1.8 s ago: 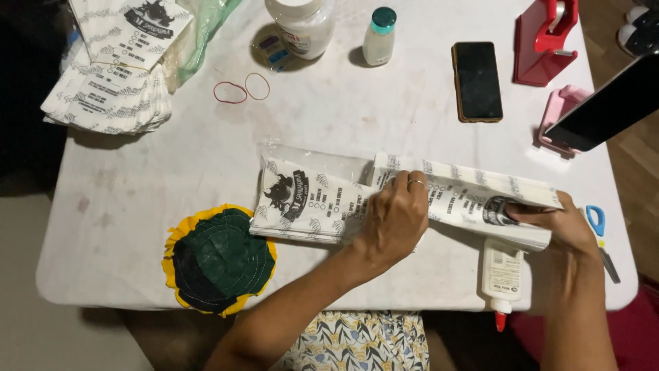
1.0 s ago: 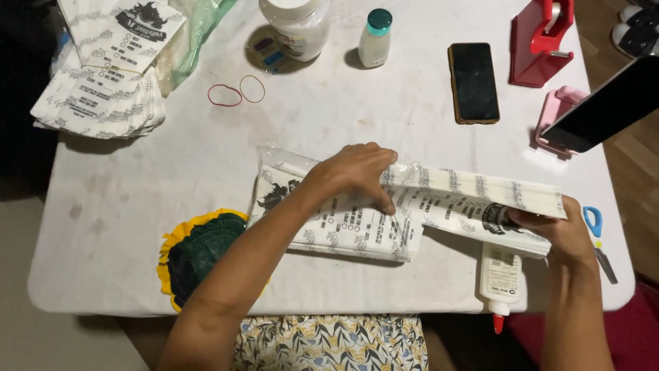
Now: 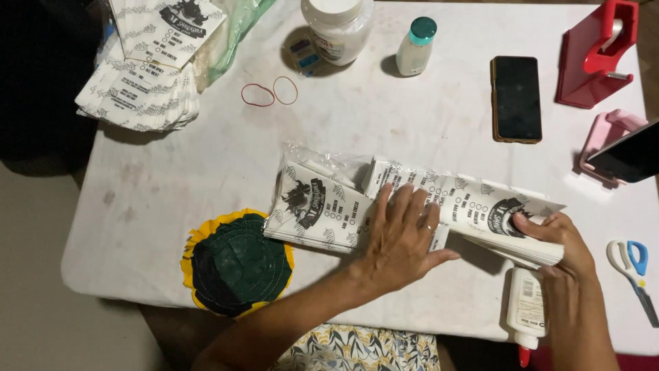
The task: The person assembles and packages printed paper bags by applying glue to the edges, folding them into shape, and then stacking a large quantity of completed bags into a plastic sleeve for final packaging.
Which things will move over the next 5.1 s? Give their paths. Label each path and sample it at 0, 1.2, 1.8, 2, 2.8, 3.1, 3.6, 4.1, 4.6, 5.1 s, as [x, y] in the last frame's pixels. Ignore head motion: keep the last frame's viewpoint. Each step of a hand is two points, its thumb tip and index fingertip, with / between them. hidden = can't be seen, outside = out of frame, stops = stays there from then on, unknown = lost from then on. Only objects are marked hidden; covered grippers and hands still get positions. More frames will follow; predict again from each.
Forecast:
stack of printed white paper bags: [465, 209] [470, 201] [468, 199] [467, 200] [429, 186] [432, 188] [425, 193] [424, 187] [414, 203] [407, 203]
clear plastic sleeve with printed paper bags inside: [350, 212] [370, 207] [369, 205] [373, 208] [358, 202] [357, 206] [352, 204] [354, 203] [345, 229] [341, 229]
left hand: [460, 254]/[435, 200] [335, 231]/[364, 171] [383, 155]/[377, 130] [404, 150]/[390, 157] [444, 159]/[415, 161] [446, 160]/[399, 159] [461, 168]/[433, 153] [352, 150]/[348, 141] [336, 177]/[338, 169] [336, 174]/[337, 165]
right hand: [512, 215]/[531, 243] [519, 209]/[530, 233] [518, 209]/[552, 225] [516, 214]/[517, 232] [470, 195]/[464, 196] [475, 203]/[476, 208] [467, 198]/[461, 197] [464, 196]/[467, 194] [452, 200]/[459, 206] [442, 196]/[453, 209]

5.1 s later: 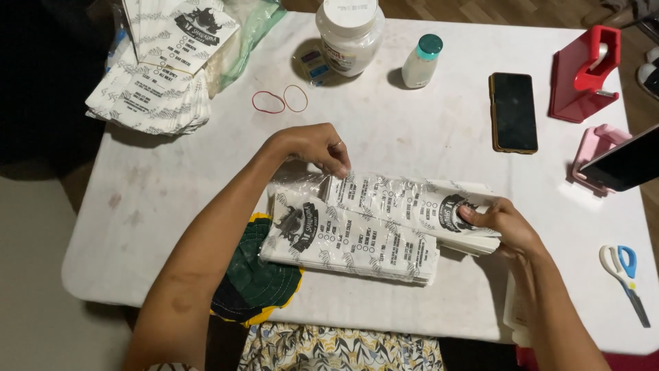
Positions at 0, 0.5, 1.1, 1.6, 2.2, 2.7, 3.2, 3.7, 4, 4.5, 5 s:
stack of printed white paper bags: [415, 207] [410, 207] [401, 203] [400, 203] [397, 208] [394, 213] [398, 209] [393, 204] [392, 200] [387, 201] [391, 205]
left hand: [347, 179]/[347, 171] [353, 180]/[351, 176] [360, 193]/[351, 175] [380, 193]/[365, 173] [386, 196]/[368, 183] [390, 192]/[363, 184] [397, 192]/[390, 164] [368, 205]/[372, 166] [372, 210]/[371, 157] [418, 287]/[413, 206] [344, 197]/[331, 151]
right hand: [450, 201]/[459, 213] [445, 198]/[462, 206] [446, 213]/[461, 220] [431, 223]/[442, 205] [433, 228]/[450, 199] [375, 293]/[405, 237] [418, 241]/[440, 196] [378, 240]/[407, 197] [389, 236]/[416, 195] [442, 226]/[471, 213] [439, 228]/[482, 188]

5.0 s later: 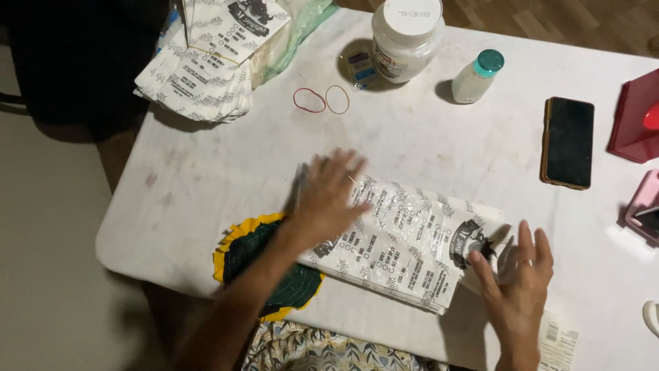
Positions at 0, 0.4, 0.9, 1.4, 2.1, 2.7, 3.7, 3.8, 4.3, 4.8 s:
stack of printed white paper bags: [424, 224] [420, 231] [418, 244] [413, 241] [409, 236] [416, 240] [399, 241] [402, 236] [411, 232] [480, 186]
clear plastic sleeve with printed paper bags inside: [379, 249] [369, 256] [362, 270] [365, 270] [366, 266] [368, 268] [351, 271] [350, 273] [358, 273] [472, 244]
left hand: [377, 209]/[370, 160] [350, 209]/[350, 181] [355, 220]/[373, 192] [351, 234]/[376, 196] [343, 210]/[343, 200] [346, 210]/[350, 196] [396, 229]/[382, 202] [400, 247]/[381, 214] [415, 237]/[405, 218] [430, 202]/[415, 185]
right hand: [473, 256]/[526, 222] [464, 244]/[476, 209] [465, 255]/[463, 227] [467, 250]/[464, 221] [448, 241]/[451, 206] [489, 296]/[512, 245] [451, 251]/[482, 230] [448, 254]/[480, 228] [456, 232]/[505, 201] [542, 276]/[623, 263]

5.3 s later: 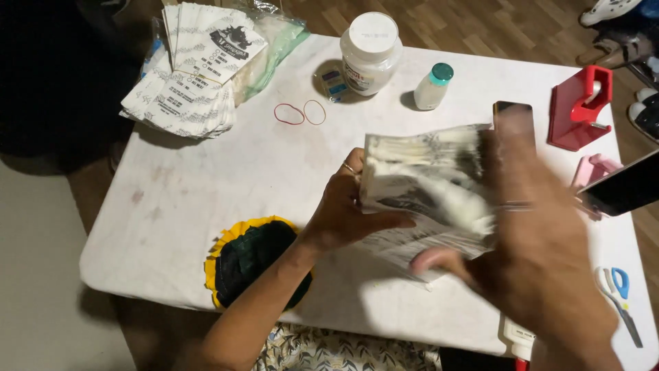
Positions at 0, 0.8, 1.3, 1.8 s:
stack of printed white paper bags: [422, 185] [393, 191] [415, 184] [373, 217]
clear plastic sleeve with printed paper bags inside: [432, 235] [406, 247] [440, 225] [399, 240]
left hand: [408, 222]/[386, 172] [401, 204]/[397, 149] [422, 181]/[403, 115] [388, 187]/[362, 133]
right hand: [419, 247]/[538, 103] [403, 245]/[425, 142] [494, 199]/[512, 147] [438, 180]/[454, 151]

